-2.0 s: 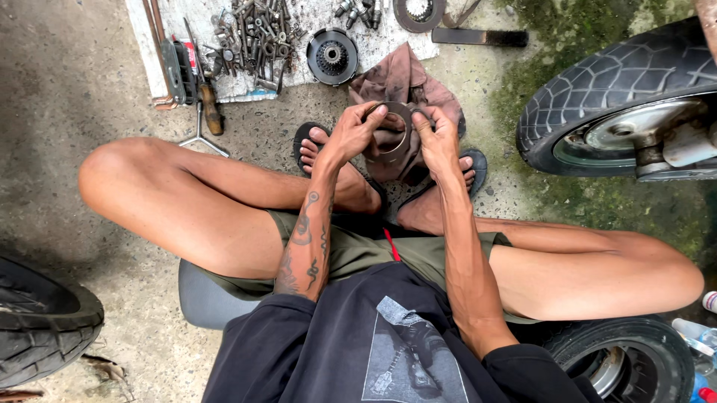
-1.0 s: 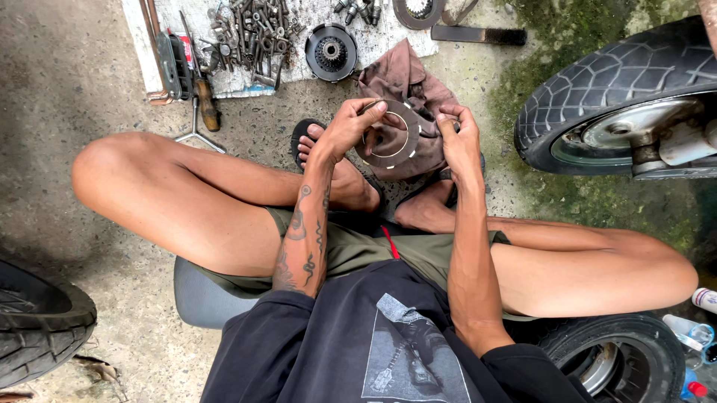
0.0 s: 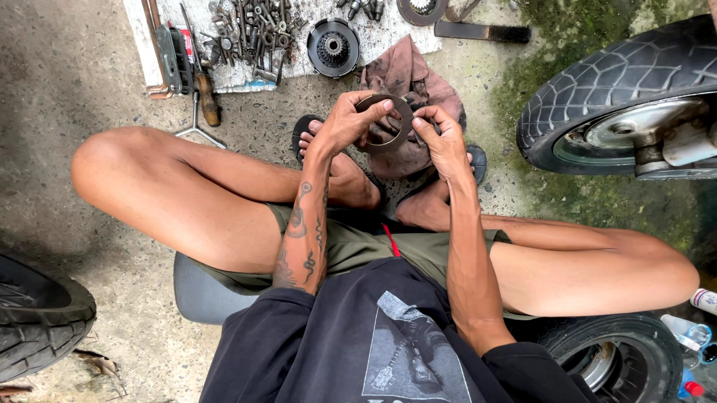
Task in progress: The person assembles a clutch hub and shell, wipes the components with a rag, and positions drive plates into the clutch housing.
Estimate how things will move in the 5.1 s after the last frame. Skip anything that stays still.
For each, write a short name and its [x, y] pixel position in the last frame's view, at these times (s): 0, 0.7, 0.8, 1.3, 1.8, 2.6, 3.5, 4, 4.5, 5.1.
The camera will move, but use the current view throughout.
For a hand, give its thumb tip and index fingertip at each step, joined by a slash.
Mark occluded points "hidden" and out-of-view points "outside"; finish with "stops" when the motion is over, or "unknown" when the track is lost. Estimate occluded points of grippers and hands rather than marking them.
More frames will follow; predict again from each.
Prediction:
dark friction plate ring: [382, 123] [410, 119] [407, 112] [399, 100] [402, 97] [404, 99] [391, 89] [401, 80] [404, 84] [386, 76]
stained pinkish-brown rag: [412, 98] [412, 98] [412, 98] [412, 98] [412, 98] [412, 98] [412, 98] [412, 98] [412, 98] [431, 107]
left hand: [395, 103]/[393, 116] [404, 120]/[420, 107] [410, 128]/[420, 97] [419, 128]/[404, 67] [425, 125]/[406, 64] [376, 85]/[382, 72] [370, 77]/[384, 75] [392, 95]/[390, 93] [393, 100]/[395, 94] [383, 102]/[377, 88]
right hand: [414, 120]/[413, 116] [427, 111]/[431, 106] [426, 111]/[431, 102] [430, 107]/[418, 107] [427, 111]/[421, 109] [435, 107]/[430, 104] [459, 100]/[431, 107] [418, 112]/[426, 95] [413, 111]/[418, 97] [389, 124]/[386, 118]

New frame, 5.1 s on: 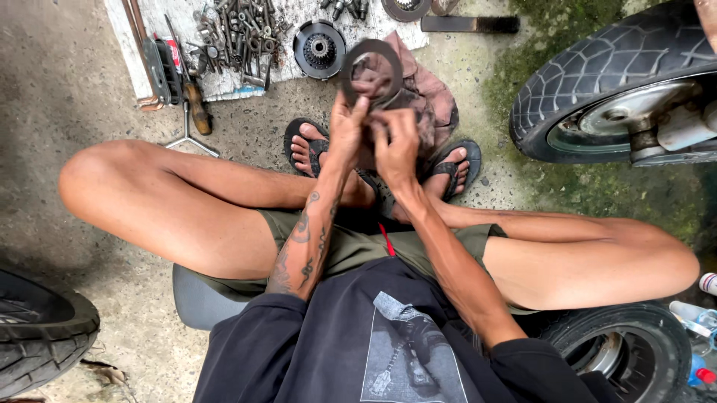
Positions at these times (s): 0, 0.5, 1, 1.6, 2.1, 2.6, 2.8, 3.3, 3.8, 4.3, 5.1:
dark friction plate ring: [371, 74] [351, 61] [342, 40] [336, 47] [353, 26] [352, 70] [350, 100] [350, 102] [358, 113] [346, 103] [346, 107]
round clutch housing with splined hub: [319, 49] [319, 49] [319, 49] [320, 42] [321, 19] [328, 77] [350, 100] [343, 103] [349, 105] [345, 103] [355, 105]
stained pinkish-brown rag: [412, 103] [394, 111] [395, 133] stops
left hand: [370, 100]/[363, 86] [345, 81]/[346, 69] [299, 57]/[294, 62] [311, 72]/[303, 72] [307, 51]/[287, 31] [277, 49]/[328, 26] [310, 84]/[339, 69] [308, 79]/[350, 54] [317, 80]/[347, 70] [310, 82]/[339, 67] [322, 86]/[347, 74]
right hand: [376, 122]/[373, 116] [417, 115]/[425, 111] [363, 36]/[360, 38] [354, 36]/[351, 41] [377, 18]/[370, 27] [386, 58]/[375, 67] [368, 93]/[367, 95] [372, 94]/[384, 57] [388, 96]/[388, 91] [378, 86]/[376, 87] [370, 89]/[371, 67]

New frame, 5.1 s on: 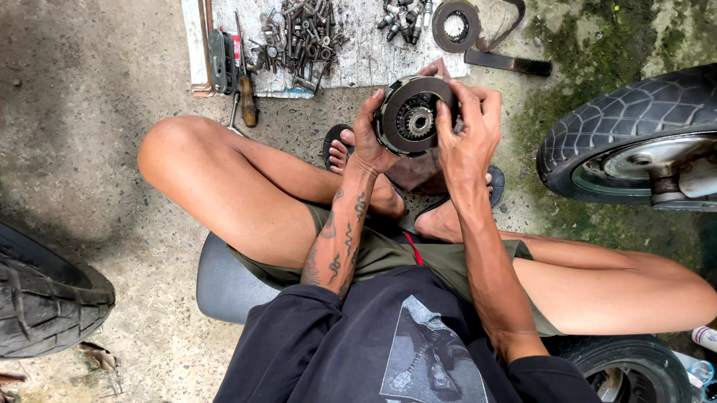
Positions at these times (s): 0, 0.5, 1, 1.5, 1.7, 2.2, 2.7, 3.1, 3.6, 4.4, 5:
left hand: [381, 96]/[405, 89] [384, 92]/[408, 90] [384, 92]/[404, 91] [384, 93]/[407, 90] [385, 91]/[411, 90] [384, 92]/[409, 92] [389, 91]/[409, 90] [385, 88]/[421, 82] [385, 91]/[405, 86] [386, 92]/[397, 92] [382, 90]/[391, 89]
right hand: [445, 102]/[453, 82] [439, 101]/[446, 79] [440, 98]/[445, 77] [442, 97]/[448, 76] [444, 97]/[452, 76] [446, 101]/[456, 84] [447, 98]/[453, 80] [457, 100]/[469, 82] [400, 147]/[451, 75] [397, 158]/[437, 86] [393, 156]/[433, 85]

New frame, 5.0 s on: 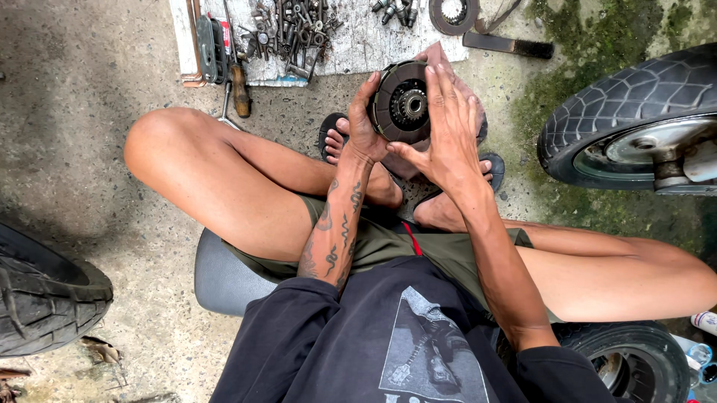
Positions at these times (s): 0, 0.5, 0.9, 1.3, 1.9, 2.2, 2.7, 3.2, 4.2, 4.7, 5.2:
dark friction plate ring: [404, 104] [405, 100] [408, 104] [407, 104] [409, 105] [406, 101] [393, 89] [390, 93] [384, 74] [359, 74] [371, 68]
round clutch housing with splined hub: [407, 103] [408, 101] [410, 105] [408, 105] [411, 107] [408, 102] [394, 89] [391, 93] [385, 75] [360, 74] [372, 67]
stack of grey clutch plates: [453, 10] [453, 10] [453, 10] [453, 10] [453, 10] [453, 10] [453, 10] outside [427, 72] [439, 53] [442, 40]
left hand: [377, 77]/[387, 76] [372, 73]/[405, 68] [379, 79]/[410, 73] [375, 81]/[392, 78] [380, 79]/[411, 78] [377, 77]/[407, 72] [359, 64]/[406, 46] [360, 70]/[386, 70] [348, 51]/[391, 37] [325, 73]/[366, 50] [336, 46]/[376, 28]
right hand: [390, 146]/[430, 71] [396, 146]/[429, 73] [393, 133]/[422, 79] [393, 129]/[417, 82] [404, 126]/[419, 91] [419, 117]/[420, 77] [455, 72]/[452, 57] [430, 32]/[448, 4] [410, 103]/[418, 94] [426, 79]/[434, 72] [431, 84]/[426, 95]

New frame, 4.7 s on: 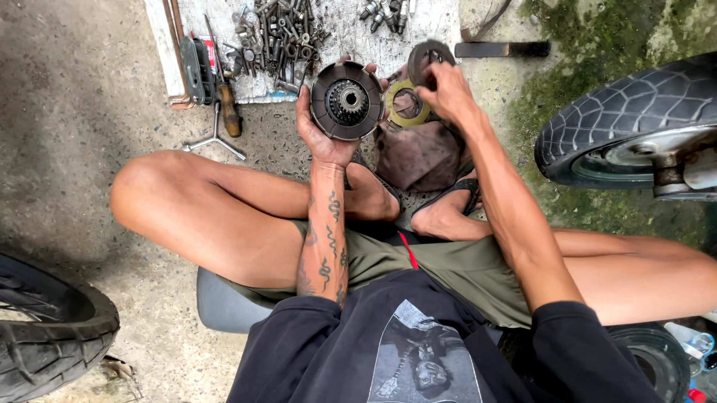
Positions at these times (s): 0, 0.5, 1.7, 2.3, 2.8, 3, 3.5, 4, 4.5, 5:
dark friction plate ring: [346, 101] [358, 94] [349, 101] [368, 116] [384, 114] hidden hidden hidden hidden hidden
round clutch housing with splined hub: [347, 101] [359, 93] [350, 101] [370, 116] [386, 114] [392, 114] [391, 120] [394, 123] [393, 125] [394, 130]
yellow-green friction plate ring: [407, 103] [405, 102] [426, 52] stops
steel drive plate ring: hidden hidden [408, 112] [444, 106] [430, 113] [401, 116] [390, 122] [392, 126] stops
left hand: [311, 102]/[352, 75] [320, 75]/[361, 52] [308, 90]/[348, 65] [328, 93]/[368, 73] [350, 94]/[380, 83] [356, 97]/[378, 90] [355, 96]/[390, 86] [357, 99]/[382, 92] [360, 99]/[370, 100] [365, 102]/[390, 94]
right hand: [417, 90]/[425, 82] [423, 95]/[418, 107] [396, 144]/[401, 122] [463, 116]/[459, 106] [428, 162]/[440, 122] [384, 158]/[390, 125] [381, 153]/[413, 98] [388, 160]/[398, 101] [379, 149]/[404, 107] [392, 147]/[402, 118]

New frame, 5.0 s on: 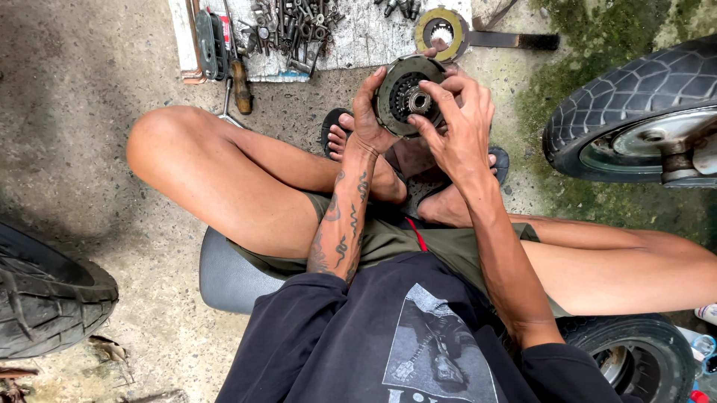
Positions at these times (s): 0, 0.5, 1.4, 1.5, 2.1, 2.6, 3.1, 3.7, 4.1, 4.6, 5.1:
left hand: [383, 71]/[409, 65] [385, 71]/[417, 61] [388, 74]/[408, 69] [382, 66]/[431, 53] [378, 66]/[415, 64] [375, 66]/[412, 63] [369, 64]/[404, 60] [374, 69]/[404, 65] [373, 71]/[408, 68] [372, 74]/[375, 76] [385, 70]/[433, 52]
right hand: [411, 113]/[422, 83] [407, 111]/[429, 89] [404, 117]/[433, 81] [411, 119]/[434, 91] [416, 118]/[422, 82] [406, 126]/[444, 71] [442, 115]/[432, 101] [445, 118]/[446, 100] [405, 135]/[428, 95] [403, 120]/[430, 97] [407, 116]/[432, 95]

